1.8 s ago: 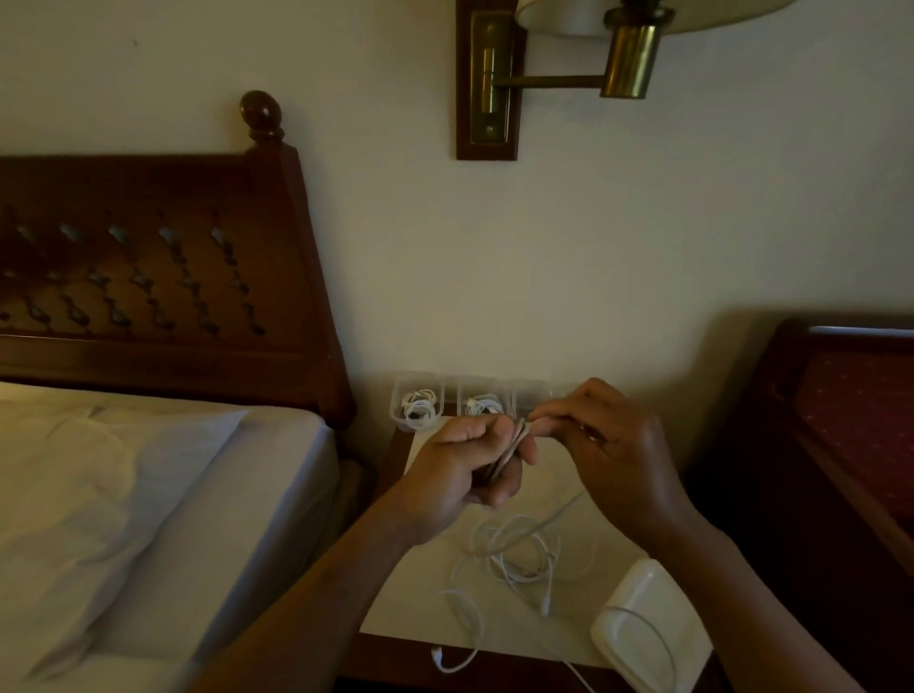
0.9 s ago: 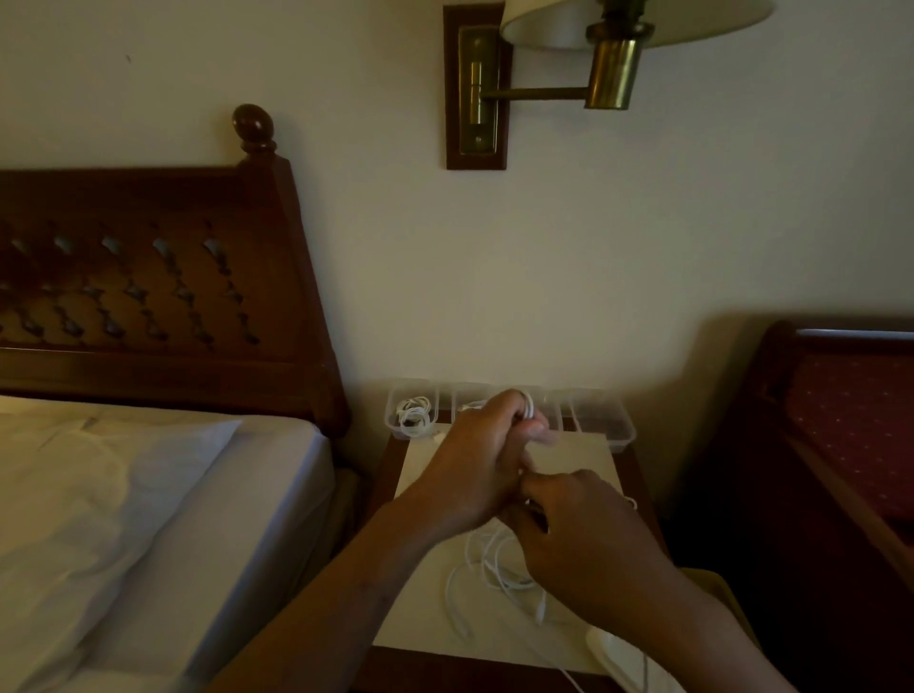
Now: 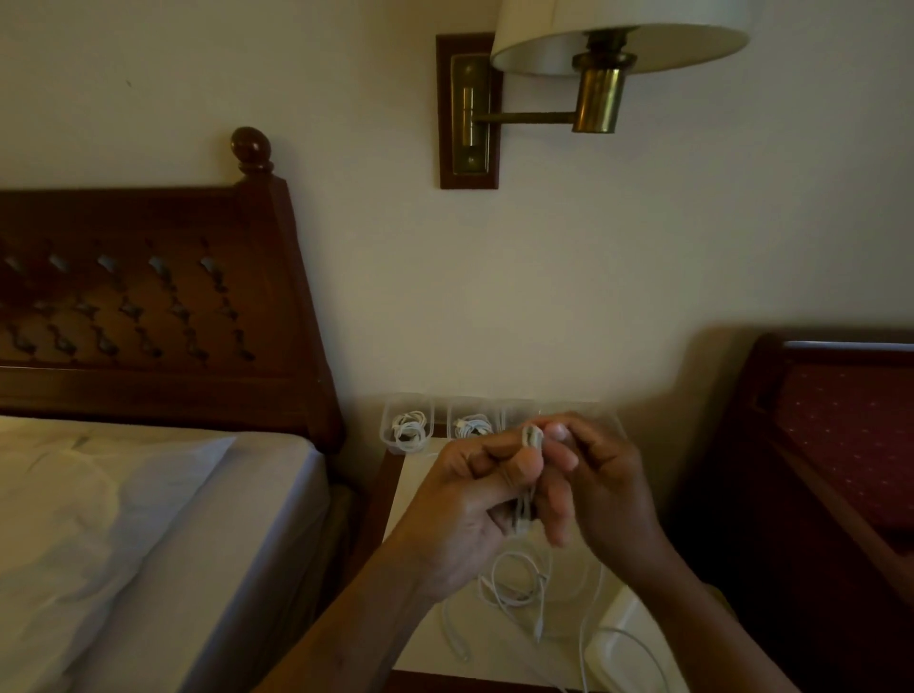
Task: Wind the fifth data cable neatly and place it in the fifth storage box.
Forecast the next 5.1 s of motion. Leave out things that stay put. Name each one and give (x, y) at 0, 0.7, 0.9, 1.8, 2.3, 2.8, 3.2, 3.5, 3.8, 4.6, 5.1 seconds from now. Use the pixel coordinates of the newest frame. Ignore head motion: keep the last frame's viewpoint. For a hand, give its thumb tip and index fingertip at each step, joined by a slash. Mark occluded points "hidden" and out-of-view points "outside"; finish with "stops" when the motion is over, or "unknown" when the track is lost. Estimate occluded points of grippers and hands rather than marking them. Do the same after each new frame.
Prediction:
white data cable: (528, 472) (513, 417) (520, 424) (510, 394) (510, 392) (499, 427) (505, 385) (505, 412) (506, 398) (495, 406) (509, 437)
left hand: (543, 449)/(578, 463) (527, 430)/(547, 409) (514, 427)/(547, 438) (520, 371)/(551, 367) (513, 395)/(511, 429) (503, 391)/(535, 394) (515, 397)/(503, 414) (500, 401)/(505, 433) (492, 382)/(515, 405) (503, 412)/(488, 437) (505, 408)/(532, 464)
right hand: (552, 431)/(527, 442) (531, 470)/(517, 479) (544, 441)/(538, 459) (515, 467)/(498, 466) (544, 410)/(540, 409) (525, 435)/(499, 427) (510, 446)/(501, 437) (538, 408)/(534, 401) (535, 389)/(518, 373) (534, 485)/(497, 464) (530, 411)/(510, 405)

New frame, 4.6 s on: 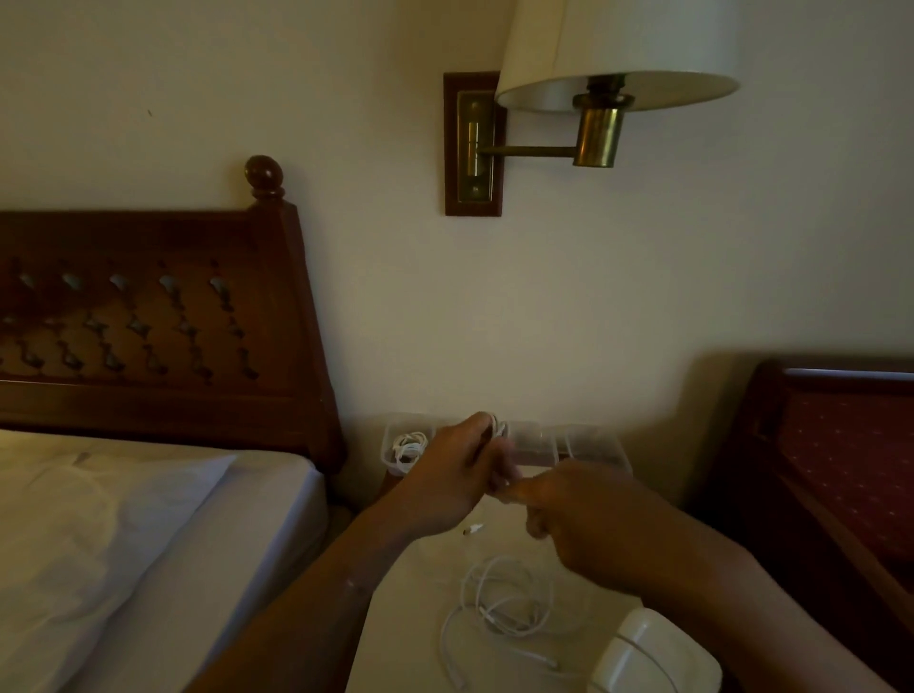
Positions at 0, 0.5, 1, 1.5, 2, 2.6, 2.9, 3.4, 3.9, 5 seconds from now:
white data cable: (497, 432) (510, 464) (525, 465) (534, 469) (541, 473) (509, 476) (513, 468) (517, 468) (510, 459) (546, 475)
left hand: (505, 437)/(490, 462) (507, 435)/(534, 491) (526, 422)/(542, 468) (531, 425)/(541, 470) (523, 430)/(559, 469) (499, 427)/(490, 468) (501, 419)/(494, 460) (510, 416)/(506, 460) (492, 408)/(504, 455) (533, 435)/(535, 471)
right hand: (535, 512)/(499, 490) (532, 437)/(512, 431) (554, 436)/(530, 420) (562, 443)/(533, 435) (572, 441)/(551, 436) (577, 450)/(547, 439) (558, 420)/(544, 403) (544, 422)/(539, 414) (539, 466)/(517, 407) (541, 419)/(535, 423)

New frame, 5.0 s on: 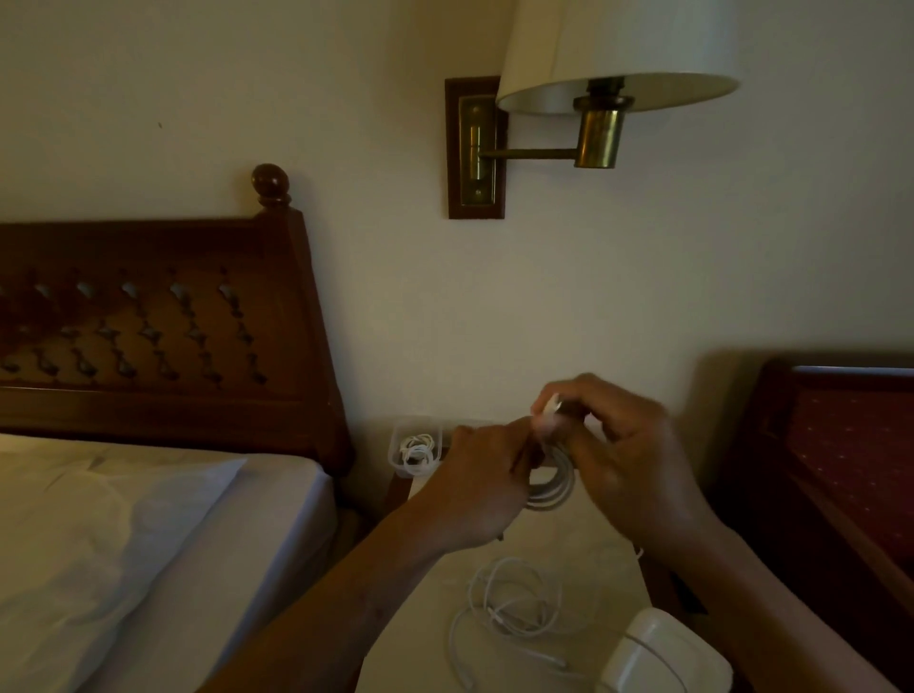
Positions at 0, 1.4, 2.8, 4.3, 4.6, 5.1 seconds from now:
white data cable: (550, 474) (535, 444) (536, 461) (540, 462) (535, 438) (533, 449)
left hand: (537, 435)/(540, 471) (514, 407)/(511, 454) (515, 415)/(539, 450) (530, 435)/(533, 463) (535, 422)/(542, 449) (529, 432)/(526, 459)
right hand: (544, 419)/(538, 422) (524, 465)/(509, 441) (530, 468)/(538, 450) (546, 474)/(551, 428) (547, 452)/(565, 408) (554, 461)/(549, 430)

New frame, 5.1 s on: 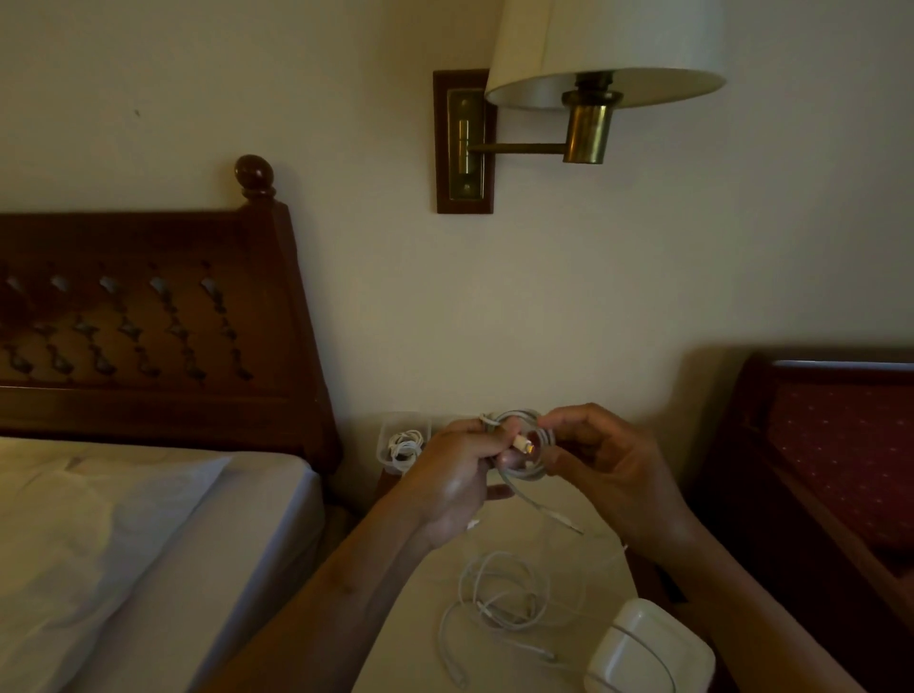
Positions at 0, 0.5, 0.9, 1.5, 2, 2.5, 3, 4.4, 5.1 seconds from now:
white data cable: (523, 443) (522, 448) (519, 448) (534, 451) (533, 459) (521, 433) (506, 422) (520, 417) (532, 430)
left hand: (518, 426)/(516, 453) (512, 412)/(538, 439) (499, 393)/(501, 447) (509, 432)/(543, 463) (530, 427)/(542, 445) (499, 410)/(515, 434) (479, 402)/(482, 445) (500, 399)/(506, 428) (513, 412)/(519, 442)
right hand: (543, 455)/(538, 424) (540, 435)/(534, 428) (567, 428)/(558, 431) (559, 387)/(542, 400) (538, 387)/(520, 393) (615, 415)/(609, 417) (562, 433)/(553, 430) (538, 415)/(532, 409) (530, 418)/(512, 407)

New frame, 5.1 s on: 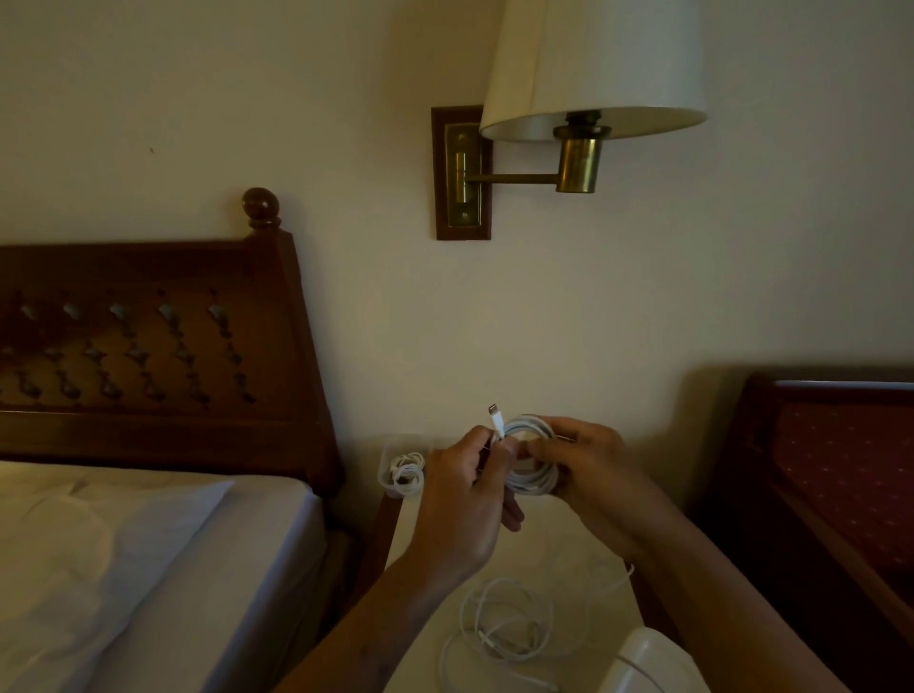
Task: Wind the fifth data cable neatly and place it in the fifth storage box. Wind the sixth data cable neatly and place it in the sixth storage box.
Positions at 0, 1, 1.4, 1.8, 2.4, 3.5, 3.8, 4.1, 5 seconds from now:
white data cable: (528, 454) (538, 444) (531, 432) (519, 420) (520, 450) (533, 495) (533, 467) (529, 464) (515, 471)
left hand: (509, 437)/(515, 467) (514, 438)/(524, 463) (499, 411)/(512, 418) (476, 410)/(492, 425) (489, 433)/(497, 451) (511, 473)/(524, 481) (494, 526)/(489, 508) (499, 545)/(489, 513) (500, 545)/(489, 513)
right hand: (526, 443)/(509, 432) (594, 389)/(577, 397) (581, 380)/(577, 389) (614, 392)/(590, 399) (579, 412)/(579, 399) (546, 483)/(544, 496) (551, 463)/(553, 469) (539, 452)/(547, 457) (533, 457)/(538, 460)

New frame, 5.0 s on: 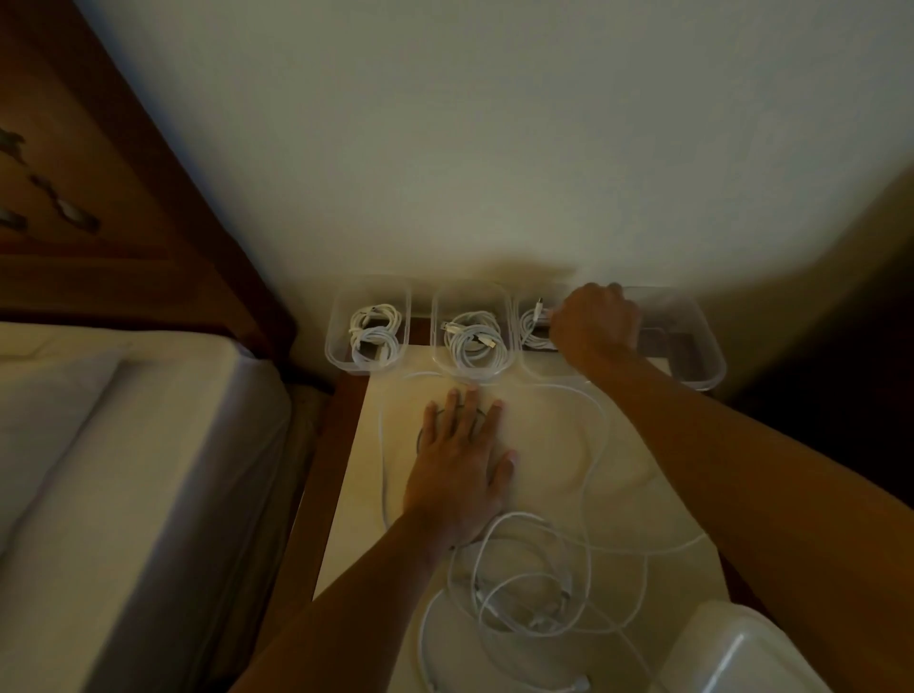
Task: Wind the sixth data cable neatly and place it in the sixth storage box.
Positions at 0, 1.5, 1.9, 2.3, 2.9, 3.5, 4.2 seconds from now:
white data cable: (538, 329) (572, 401) (572, 401) (572, 401) (572, 401) (572, 401) hidden
thin white data cable: (528, 421) (466, 249) (456, 264) (574, 300) (519, 344) (531, 296) (553, 303)
left hand: (513, 451)/(498, 399) (512, 301)/(551, 331) (387, 127)/(467, 135) (608, 677)/(709, 643) outside unknown
right hand: (570, 312)/(577, 316) (577, 490)/(581, 431) outside/(465, 683) unknown

